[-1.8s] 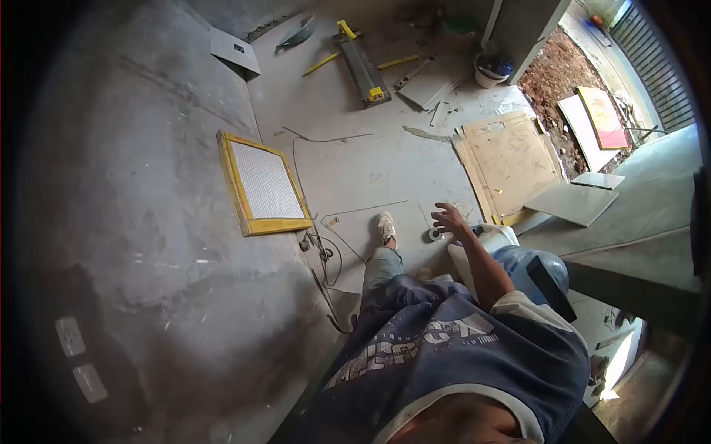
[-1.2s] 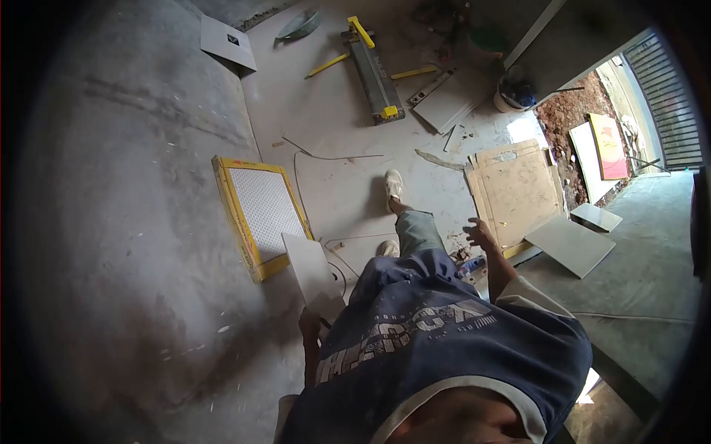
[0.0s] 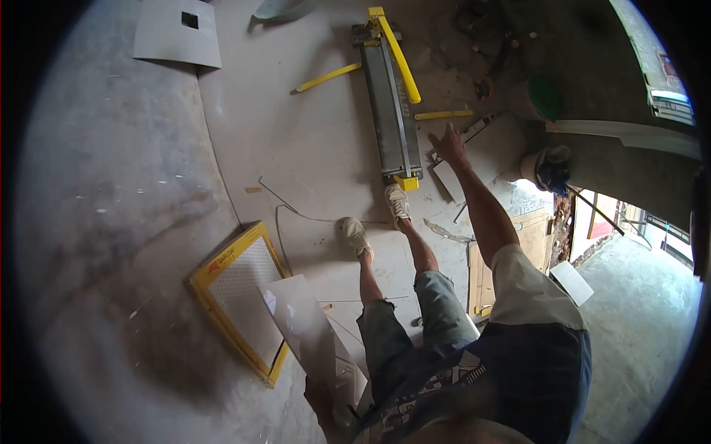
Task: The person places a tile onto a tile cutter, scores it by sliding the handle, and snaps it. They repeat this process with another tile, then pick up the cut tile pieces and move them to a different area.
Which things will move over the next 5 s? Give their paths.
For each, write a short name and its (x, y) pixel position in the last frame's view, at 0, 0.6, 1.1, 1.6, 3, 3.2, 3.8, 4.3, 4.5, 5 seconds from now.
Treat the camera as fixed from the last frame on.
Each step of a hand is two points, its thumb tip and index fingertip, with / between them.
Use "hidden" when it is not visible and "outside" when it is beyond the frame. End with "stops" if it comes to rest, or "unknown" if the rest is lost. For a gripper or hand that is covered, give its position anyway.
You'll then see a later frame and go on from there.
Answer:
large grey rectangular tile: (304, 331) (348, 332) (324, 315) (302, 307) (324, 96) (331, 96) (363, 91) (371, 88) (380, 87) (385, 87)
tile cutter's yellow sliding handle: (398, 55) (399, 58) (408, 113) (421, 206) (421, 199) stops
left hand: (323, 376)/(314, 370) (346, 352)/(338, 350) (336, 359)/(330, 356) (310, 348)/(300, 345) (289, 103)/(296, 114) (302, 104)/(305, 115) (338, 92)/(337, 104) (352, 91)/(352, 103) (360, 88)/(361, 99) (367, 91)/(361, 98)
right hand: (428, 136)/(445, 123) (406, 94)/(413, 88) (419, 170)/(426, 166) (429, 276)/(438, 273) (373, 116)/(372, 128) (374, 119)/(373, 128) (385, 116)/(396, 118) (375, 141)/(380, 140) (373, 136)/(371, 136) (380, 136)/(378, 137)

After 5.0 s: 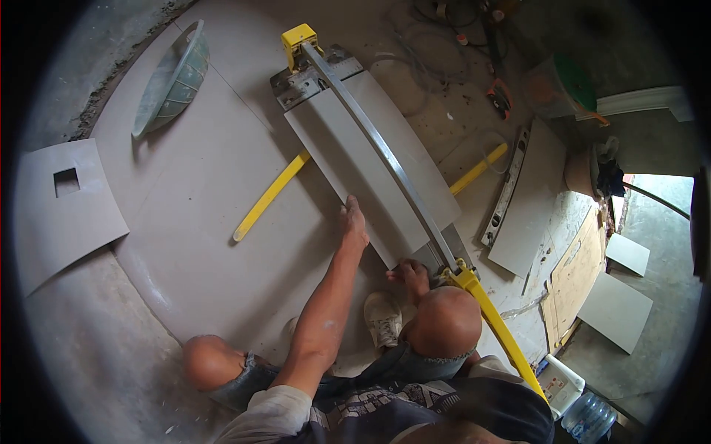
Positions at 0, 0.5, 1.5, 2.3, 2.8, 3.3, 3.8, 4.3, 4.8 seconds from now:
large grey rectangular tile: (373, 169) (373, 166) (372, 164) (383, 182) (382, 187) (386, 186) (385, 183) (375, 173) (371, 163)
left hand: (349, 195)/(342, 205) (349, 192)/(345, 202) (351, 192)/(353, 203) (353, 194)/(343, 200) (352, 196)/(350, 201) (354, 196)/(348, 201) (359, 191)/(343, 199) stops

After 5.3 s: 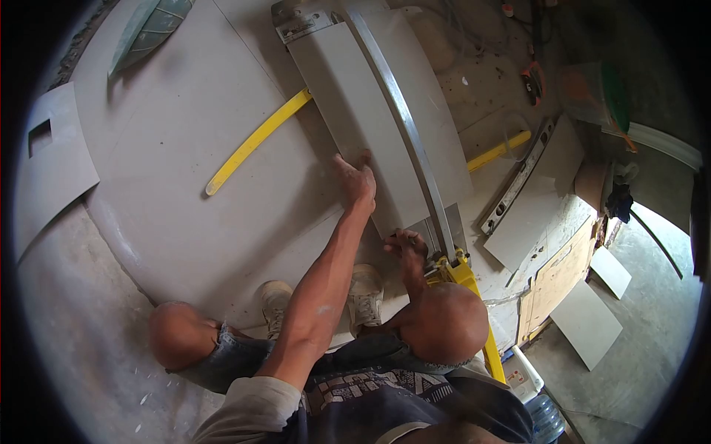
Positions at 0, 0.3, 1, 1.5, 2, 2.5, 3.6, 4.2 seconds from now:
large grey rectangular tile: (380, 120) (380, 120) (383, 121) (393, 150) (394, 144) (389, 128) (399, 138) (399, 138)
left hand: (365, 155)/(345, 158) (363, 153)/(348, 155) (362, 152)/(342, 152) (363, 155)/(344, 156) (368, 161)/(345, 162) (381, 191)/(359, 181) (426, 284)/(428, 271) (432, 289)/(420, 271)
right hand: (398, 233)/(399, 235) (400, 231)/(401, 233) (400, 231)/(400, 232) (401, 230)/(400, 232) (401, 230)/(401, 230) (448, 382)/(445, 376) (492, 400)/(506, 376) (501, 406)/(510, 388)

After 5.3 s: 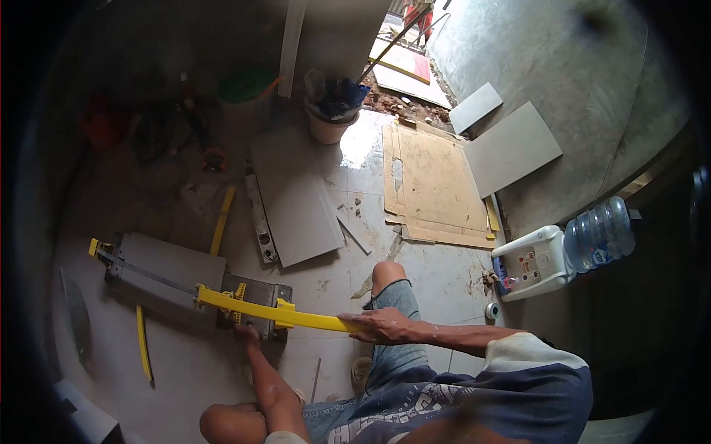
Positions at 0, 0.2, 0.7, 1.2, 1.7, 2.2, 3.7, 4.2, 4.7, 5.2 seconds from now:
tile cutter's yellow sliding handle: (278, 314) (277, 314) (282, 297) (279, 292) (277, 284) (284, 279) (285, 281) (284, 289) (290, 287) (282, 281)
left hand: (247, 326)/(240, 323) (244, 321)/(230, 316) (247, 316)/(228, 318) (249, 315)/(228, 317) (230, 319)/(229, 316) stops
right hand: (356, 339)/(341, 316) (349, 336)/(335, 314) (344, 337)/(331, 317) (349, 336)/(336, 317) (343, 338)/(331, 317) (347, 335)/(340, 314) (350, 334)/(338, 315) (340, 339)/(331, 321) stops

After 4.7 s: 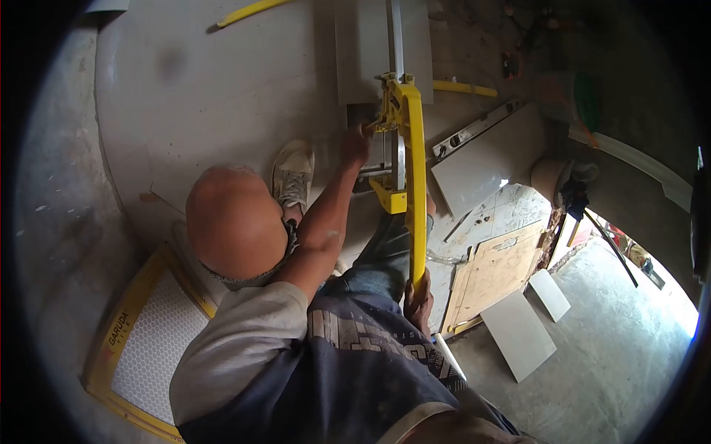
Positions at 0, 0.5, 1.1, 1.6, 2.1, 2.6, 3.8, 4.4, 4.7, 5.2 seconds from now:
tile cutter's yellow sliding handle: (416, 183) (417, 176) (418, 190) (418, 187) (422, 188) (426, 178) (418, 185) (425, 177) (427, 178) (427, 169)
left hand: (373, 128)/(369, 126) (372, 127)/(367, 122) (368, 130)/(367, 119) (367, 135)/(370, 129) (369, 129)/(369, 127) (370, 127)/(371, 125) (367, 119)/(368, 114) (366, 127)/(368, 121) (365, 121)/(368, 113) (362, 115)/(356, 99)
right hand: (410, 284)/(425, 267) (408, 281)/(423, 265) (413, 285)/(426, 268) (413, 287)/(427, 271) (409, 283)/(425, 269) (409, 281)/(423, 269) (408, 273)/(421, 259) (408, 279)/(420, 268) (407, 271)/(422, 259) (409, 255)/(427, 242)

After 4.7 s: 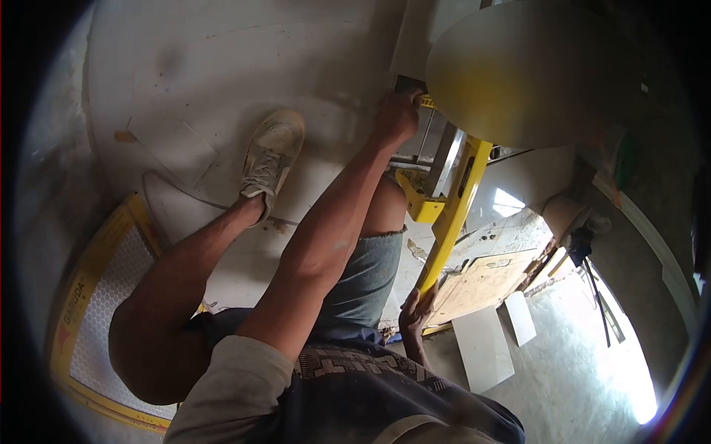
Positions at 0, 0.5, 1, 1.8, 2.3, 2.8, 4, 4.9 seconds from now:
large grey rectangular tile: (417, 37) (417, 37) (417, 37) (417, 37) (417, 37) (454, 0) (448, 4) (453, 10)
tile cutter's yellow sliding handle: (464, 189) (468, 180) (459, 189) (452, 202) (456, 182) (466, 139) (507, 60) outside
left hand: (417, 102)/(421, 94) (417, 94)/(414, 73) (424, 83)/(426, 68) (414, 118)/(422, 107) (419, 106)/(429, 94) (415, 50)/(424, 29) (420, 49)/(406, 4) (416, 51)/(400, 15)
right hand: (416, 288)/(433, 277) (423, 273)/(444, 261) (424, 272)/(445, 260) (413, 297)/(430, 284) (418, 291)/(436, 278) (427, 274)/(446, 260) (474, 188)/(492, 176) (529, 77)/(538, 78)

